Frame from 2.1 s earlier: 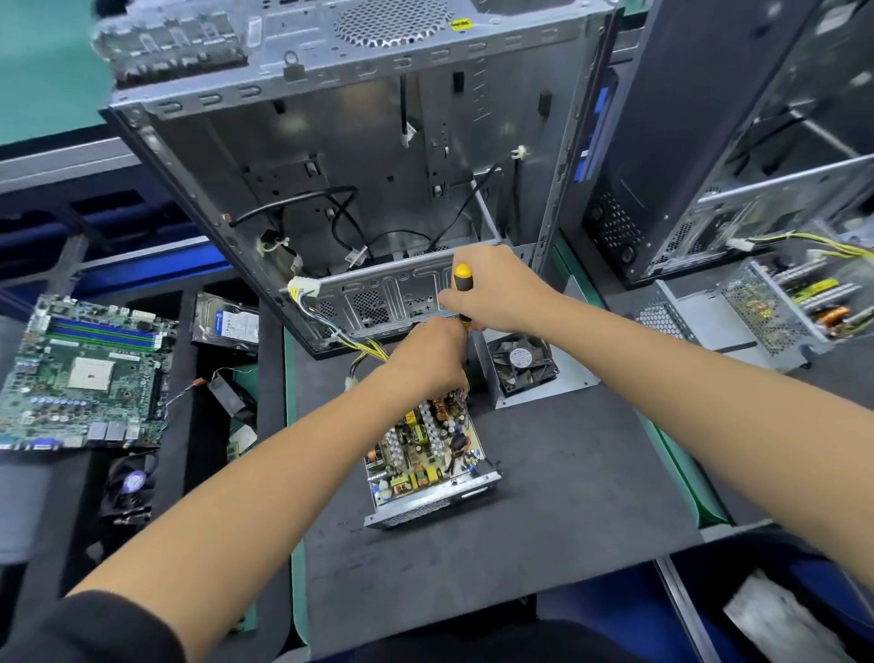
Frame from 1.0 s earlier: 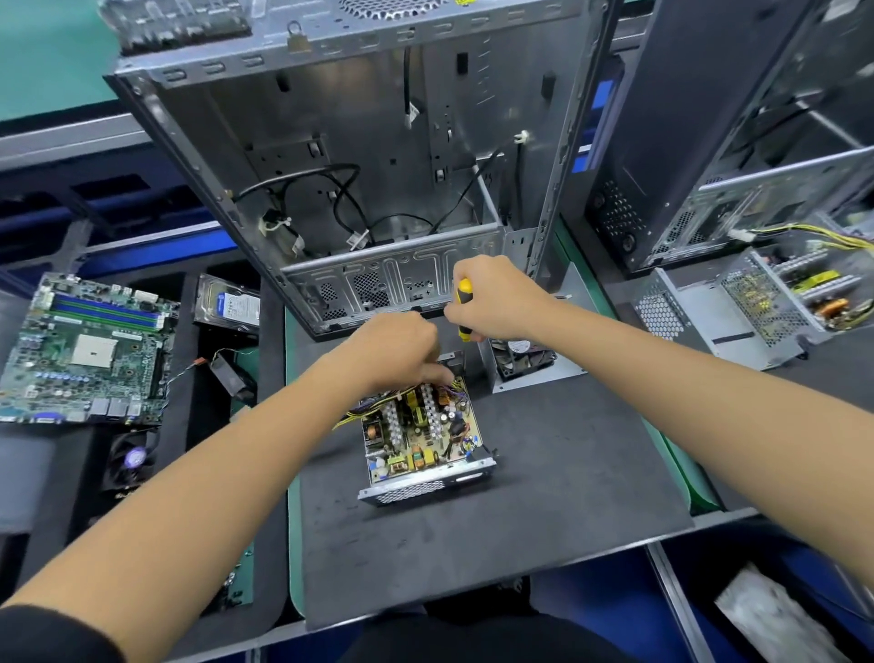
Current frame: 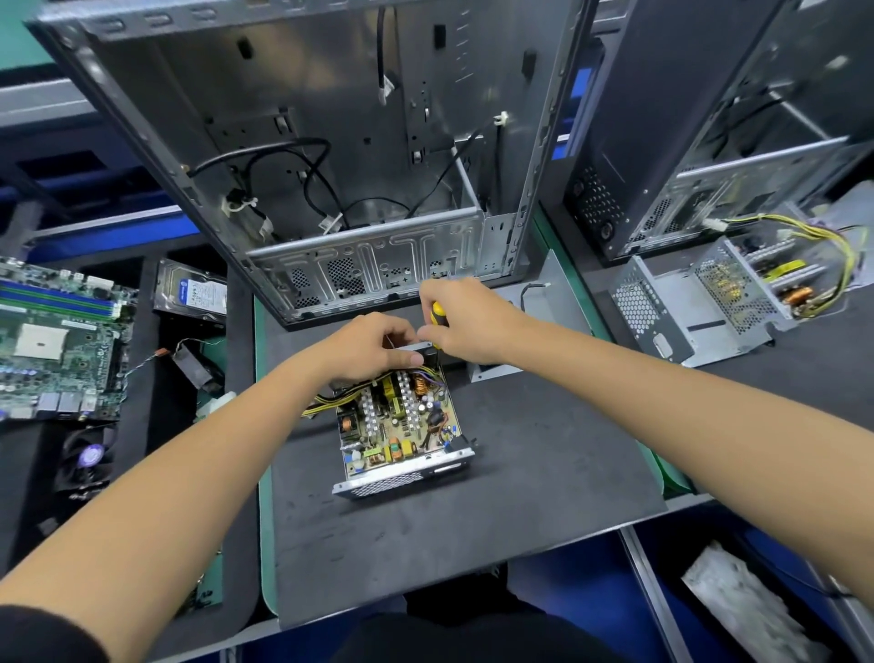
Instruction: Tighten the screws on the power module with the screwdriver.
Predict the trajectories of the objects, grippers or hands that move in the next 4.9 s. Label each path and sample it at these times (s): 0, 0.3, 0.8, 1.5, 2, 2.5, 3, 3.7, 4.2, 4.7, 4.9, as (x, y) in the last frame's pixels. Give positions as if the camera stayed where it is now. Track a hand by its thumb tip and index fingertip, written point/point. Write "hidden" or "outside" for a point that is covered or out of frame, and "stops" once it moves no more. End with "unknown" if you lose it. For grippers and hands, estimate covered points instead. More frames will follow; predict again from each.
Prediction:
yellow and black screwdriver: (438, 320) (429, 326) (437, 339) (460, 301) (447, 292) (439, 277) (438, 277) (451, 267) (444, 315) (441, 334) (440, 338)
left hand: (425, 358)/(414, 353) (422, 357)/(406, 358) (421, 356)/(402, 357) (437, 365)/(439, 334) (440, 363)/(438, 361) (412, 343)/(424, 341) (404, 337)/(418, 333) (430, 342)/(445, 332) (410, 338)/(417, 325) (412, 346)/(417, 346) (411, 347)/(416, 346)
right hand: (416, 328)/(429, 319) (412, 336)/(424, 324) (424, 318)/(441, 317) (459, 254)/(471, 271) (444, 243)/(450, 259) (440, 222)/(444, 240) (440, 224)/(442, 241) (434, 223)/(446, 231) (422, 286)/(437, 291) (421, 309)/(436, 309) (423, 313)/(435, 312)

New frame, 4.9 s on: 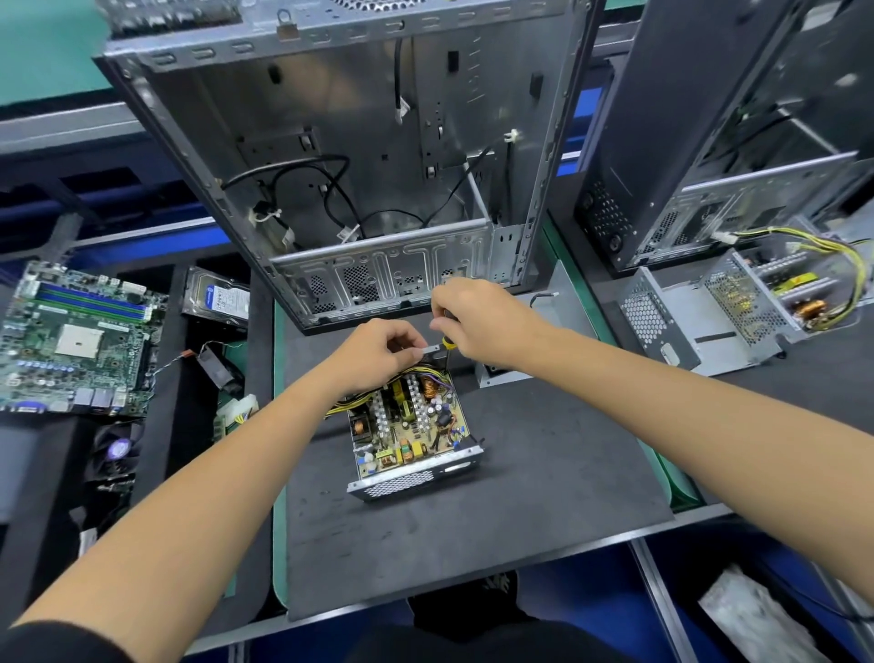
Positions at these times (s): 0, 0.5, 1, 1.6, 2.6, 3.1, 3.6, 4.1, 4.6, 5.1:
left hand: (421, 351)/(425, 350) (424, 350)/(428, 350) (422, 352)/(421, 356) (421, 353)/(417, 357) (440, 390)/(434, 342) (423, 434)/(442, 333) (427, 440)/(444, 333) (433, 438)/(440, 340) (431, 441)/(440, 337) (432, 440)/(437, 346)
right hand: (432, 318)/(444, 317) (431, 332)/(442, 332) (462, 331)/(450, 332) (451, 331)/(444, 330) (455, 338)/(442, 329) (428, 327)/(434, 317) (440, 319)/(447, 324) (447, 332)/(451, 335) (458, 334)/(443, 329) (460, 331)/(445, 324)

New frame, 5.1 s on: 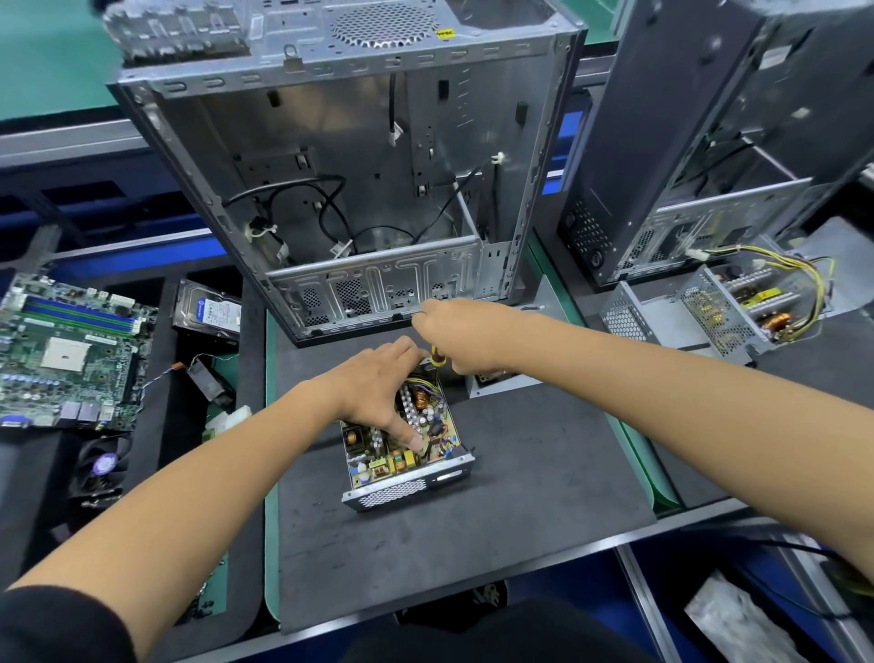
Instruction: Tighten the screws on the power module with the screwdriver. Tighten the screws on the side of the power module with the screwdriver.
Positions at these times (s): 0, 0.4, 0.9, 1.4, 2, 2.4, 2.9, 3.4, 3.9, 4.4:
yellow and black screwdriver: (437, 357) (438, 360) (435, 366) (436, 359) (431, 362) (434, 363) (393, 317) (232, 328) (109, 430) (182, 423)
left hand: (426, 449)/(429, 357) (427, 450)/(436, 353) (423, 442)/(430, 367) (426, 438)/(419, 384) (428, 433)/(404, 400) (426, 436)/(407, 396) (407, 345)/(397, 337) (246, 356)/(251, 355) (114, 435)/(109, 448) (193, 457)/(206, 454)
right hand: (452, 343)/(438, 336) (434, 341)/(439, 328) (438, 343)/(449, 346) (444, 346)/(431, 340) (431, 345)/(436, 343) (430, 349)/(434, 344) (366, 311)/(400, 311) (192, 328)/(225, 319) (64, 408)/(93, 395) (161, 404)/(171, 390)

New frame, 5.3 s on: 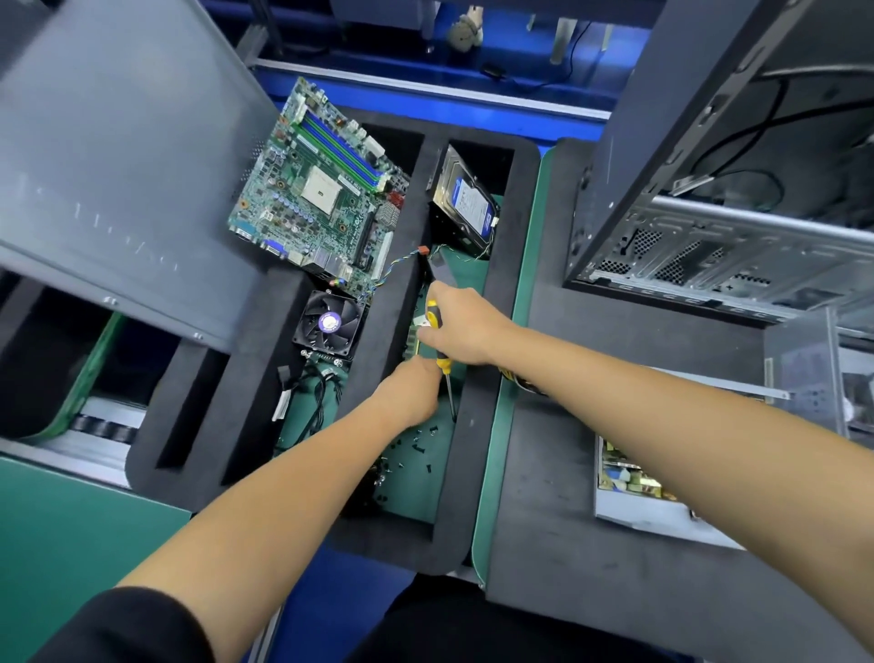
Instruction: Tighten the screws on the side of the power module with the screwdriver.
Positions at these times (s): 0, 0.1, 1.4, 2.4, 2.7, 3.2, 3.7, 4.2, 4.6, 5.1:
yellow and black screwdriver: (441, 350) (437, 356) (424, 376) (423, 370) (423, 367) (432, 344) (439, 351) (440, 358) (444, 362) (481, 332)
left hand: (423, 378)/(424, 374) (418, 388)/(418, 383) (396, 442)/(409, 440) (404, 463)/(411, 440) (408, 446)/(415, 435) (433, 412)/(430, 414) (390, 419)/(409, 409) (387, 438)/(408, 428) (395, 433)/(409, 425) (461, 380)/(464, 389)
right hand: (422, 325)/(437, 316) (417, 330)/(432, 321) (401, 353)/(417, 340) (401, 342)/(415, 332) (402, 340)/(416, 329) (409, 309)/(425, 300) (417, 323)/(428, 313) (419, 330)/(427, 319) (422, 335)/(431, 325) (470, 304)/(479, 292)

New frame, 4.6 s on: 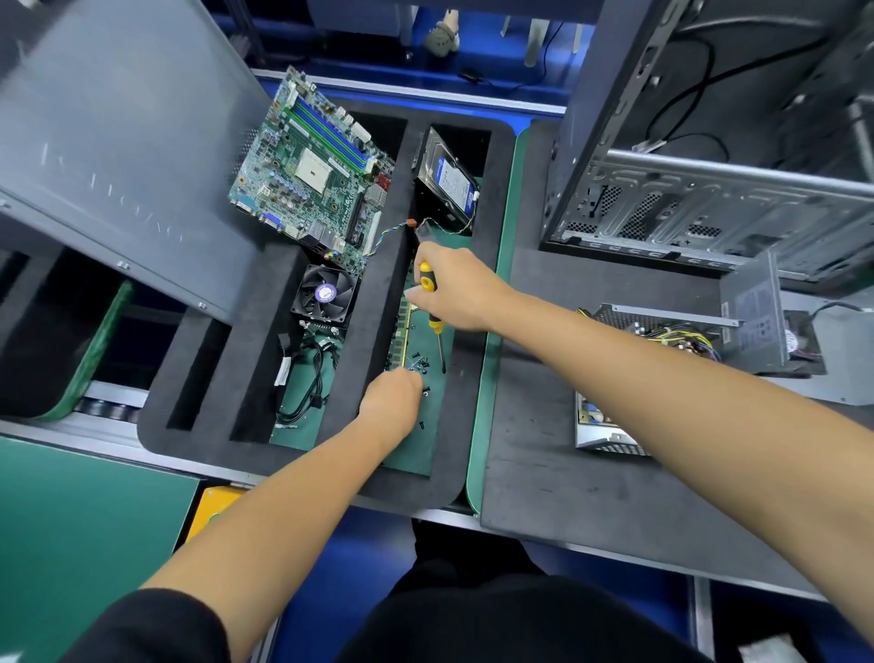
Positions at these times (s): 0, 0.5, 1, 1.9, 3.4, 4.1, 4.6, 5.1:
yellow and black screwdriver: (434, 312) (465, 274) (574, 279) (672, 323) (704, 274) (632, 357) (637, 369) (640, 379)
open power module with circuit board and wires: (645, 387) (645, 387) (645, 387) (645, 387) (645, 387) (647, 403) (647, 406) (639, 403)
left hand: (392, 392)/(405, 386) (451, 331)/(453, 337) (497, 379)/(479, 378) (598, 382)/(591, 389) (609, 338)/(615, 347) (604, 414)/(586, 413) (599, 419)/(585, 423) (583, 421)/(580, 419)
right hand: (412, 287)/(420, 279) (454, 249)/(462, 238) (571, 249)/(582, 237) (674, 291)/(683, 281) (702, 231)/(727, 226) (626, 369)/(621, 363) (627, 379)/(628, 373) (632, 389)/(631, 384)

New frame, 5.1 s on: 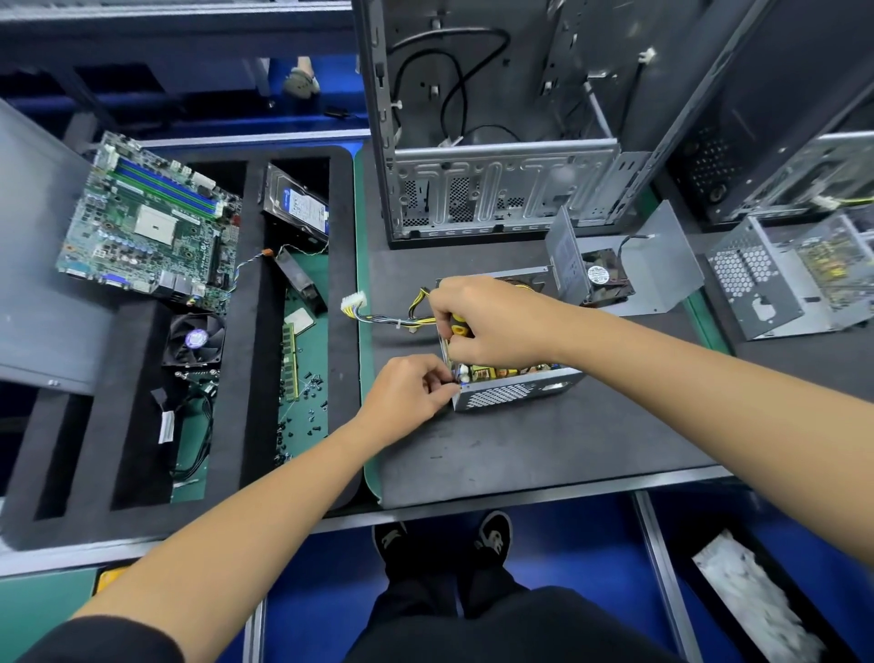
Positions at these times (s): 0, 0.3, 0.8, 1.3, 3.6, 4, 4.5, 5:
right hand: (455, 340)/(450, 335) (459, 340)/(451, 335) (455, 334)/(457, 332) (455, 350)/(441, 334) (466, 322)/(467, 319) (460, 317)/(481, 319) (467, 313)/(488, 317) (447, 325)/(459, 317)

